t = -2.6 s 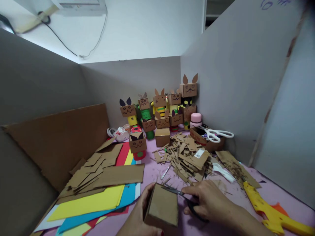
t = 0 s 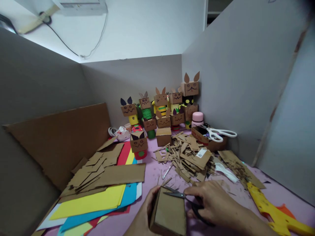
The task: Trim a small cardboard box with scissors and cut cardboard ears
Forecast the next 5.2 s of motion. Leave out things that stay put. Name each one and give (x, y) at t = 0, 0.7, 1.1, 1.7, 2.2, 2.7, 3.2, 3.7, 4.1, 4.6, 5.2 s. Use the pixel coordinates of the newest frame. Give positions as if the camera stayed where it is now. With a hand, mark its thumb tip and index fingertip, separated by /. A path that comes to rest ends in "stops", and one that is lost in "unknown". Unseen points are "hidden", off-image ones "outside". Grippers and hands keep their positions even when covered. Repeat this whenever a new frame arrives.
small cardboard box: (168, 212) (168, 212) (168, 212) (168, 212) (170, 214) (172, 215) (162, 205) (162, 205) (164, 207) (165, 207) (158, 202)
black-handled scissors: (189, 201) (190, 200) (190, 199) (190, 200) (190, 200) (190, 201) (191, 189) (191, 194) (191, 197) (191, 196) (190, 187)
left hand: outside/(164, 187) outside/(164, 188) outside/(164, 189) outside/(164, 189) outside/(168, 191) outside/(167, 190) (162, 234)/(157, 183) (161, 231)/(157, 182) outside/(158, 183) (166, 234)/(158, 185) (157, 218)/(153, 179)
right hand: (193, 214)/(190, 208) (193, 209)/(192, 207) (193, 211)/(192, 207) (192, 211)/(192, 207) (195, 208)/(189, 209) (199, 210)/(190, 211) (189, 196)/(184, 188) (194, 200)/(191, 199) (194, 204)/(192, 202) (194, 204)/(189, 197) (188, 196)/(186, 192)

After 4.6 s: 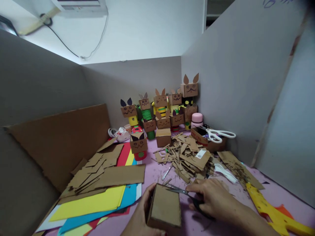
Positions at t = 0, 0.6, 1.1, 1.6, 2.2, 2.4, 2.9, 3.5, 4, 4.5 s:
small cardboard box: (164, 208) (158, 203) (153, 197) (153, 197) (154, 198) (152, 197) (154, 197) (153, 197) (155, 199) (158, 200)
black-handled scissors: (191, 197) (190, 188) (185, 194) (183, 196) (183, 196) (182, 196) (183, 196) stops
left hand: (166, 235)/(158, 186) (157, 218)/(152, 180) (145, 199)/(152, 189) (146, 201)/(154, 189) (147, 200)/(155, 190) (145, 199)/(153, 188) (147, 201)/(155, 188) (146, 200)/(154, 190) (147, 203)/(156, 194) (149, 206)/(157, 195)
right hand: (194, 205)/(188, 198) (187, 197)/(186, 193) (179, 211)/(178, 198) (179, 211)/(178, 195) (178, 211)/(177, 197) (179, 213)/(177, 194) (179, 209)/(178, 196) (179, 209)/(184, 206) (180, 209)/(184, 206) (183, 209)/(183, 204)

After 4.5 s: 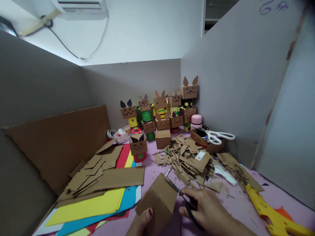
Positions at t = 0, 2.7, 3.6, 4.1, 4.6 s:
right hand: (183, 212)/(183, 207) (188, 203)/(179, 200) (182, 209)/(187, 210) (183, 212)/(184, 207) (183, 211)/(187, 211)

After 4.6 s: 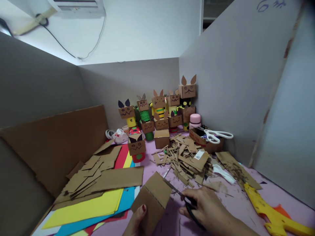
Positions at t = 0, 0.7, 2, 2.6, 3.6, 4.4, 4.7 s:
small cardboard box: (152, 201) hidden hidden (156, 202) (151, 199) (150, 198) (147, 195)
black-handled scissors: (185, 199) (185, 198) (184, 198) (184, 196) (183, 197) (184, 194) (184, 189)
right hand: (182, 211)/(186, 211) (182, 210)/(187, 212) (183, 210)/(186, 212) (180, 207)/(183, 207) (181, 209)/(183, 206) (179, 205)/(179, 199) (180, 200)/(179, 186)

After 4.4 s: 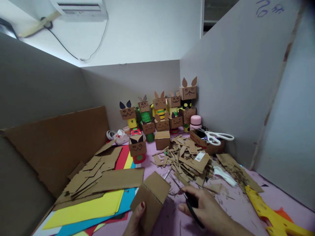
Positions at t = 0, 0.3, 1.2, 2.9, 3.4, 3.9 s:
small cardboard box: (151, 200) (148, 197) (140, 193) (155, 192) (153, 197) (157, 195)
black-handled scissors: (185, 196) (185, 191) (191, 190) (175, 201) (173, 200) (176, 196)
left hand: (145, 201)/(151, 191) (142, 194)/(150, 189) (130, 192)/(148, 190) (133, 192)/(141, 199) unknown
right hand: (180, 207)/(180, 201) (181, 202)/(180, 188) (185, 193)/(186, 183) (156, 205)/(166, 169) (155, 206)/(163, 175) (163, 199)/(163, 174)

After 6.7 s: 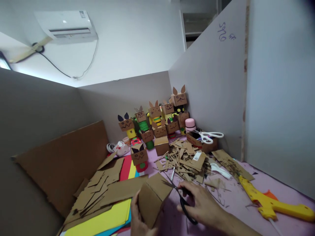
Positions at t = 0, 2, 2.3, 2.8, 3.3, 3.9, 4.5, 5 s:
small cardboard box: (154, 198) (167, 202) (169, 202) (174, 196) (175, 200) (172, 204) (171, 206) (170, 210)
black-handled scissors: (179, 193) (184, 208) (184, 208) (188, 202) (187, 208) (187, 210) (187, 211) (188, 214)
left hand: (158, 207)/(140, 192) (154, 200)/(159, 192) (156, 200)/(161, 200) (158, 202)/(165, 200) (160, 204)/(161, 216) (158, 203)/(161, 216) (154, 207)/(155, 202) (153, 203)/(155, 201)
right hand: (182, 210)/(177, 193) (180, 225)/(175, 185) (184, 220)/(177, 185) (183, 212)/(181, 178) (183, 216)/(178, 183) (183, 222)/(176, 186) (183, 228)/(175, 187) (182, 233)/(173, 190)

